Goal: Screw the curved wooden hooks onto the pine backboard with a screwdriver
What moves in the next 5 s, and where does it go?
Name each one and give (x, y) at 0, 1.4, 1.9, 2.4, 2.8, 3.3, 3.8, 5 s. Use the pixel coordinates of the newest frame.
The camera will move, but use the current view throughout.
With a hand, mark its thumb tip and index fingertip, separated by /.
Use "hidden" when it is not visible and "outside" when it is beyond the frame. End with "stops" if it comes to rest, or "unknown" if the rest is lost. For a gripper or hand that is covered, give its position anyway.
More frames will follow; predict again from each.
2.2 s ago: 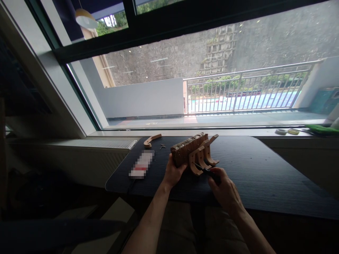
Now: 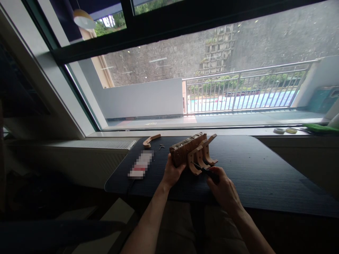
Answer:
dark-handled screwdriver: (208, 172) (206, 171) (207, 172) (206, 171) (207, 172) (206, 172) (209, 171) (200, 177)
left hand: (186, 163)/(178, 154) (185, 163)/(179, 154) (187, 164)/(178, 154) (186, 164)/(177, 153) (186, 164)/(177, 153) (187, 163)/(178, 153) (187, 164)/(179, 152) (193, 165)/(179, 154)
right hand: (209, 177)/(209, 169) (209, 174)/(208, 170) (209, 175)/(210, 169) (207, 173)/(207, 170) (208, 176)/(209, 168) (207, 175)/(208, 171) (210, 174)/(209, 169) (204, 182)/(201, 174)

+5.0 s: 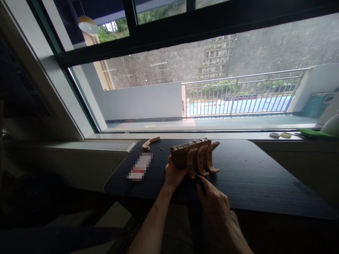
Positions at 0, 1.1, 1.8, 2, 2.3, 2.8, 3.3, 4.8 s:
left hand: (191, 167)/(178, 157) (191, 158)/(189, 142) (193, 159)/(188, 141) (192, 159)/(188, 142) stops
right hand: (201, 185)/(199, 176) (206, 179)/(202, 173) (204, 179)/(201, 173) (204, 181)/(201, 174) (201, 181)/(202, 180) stops

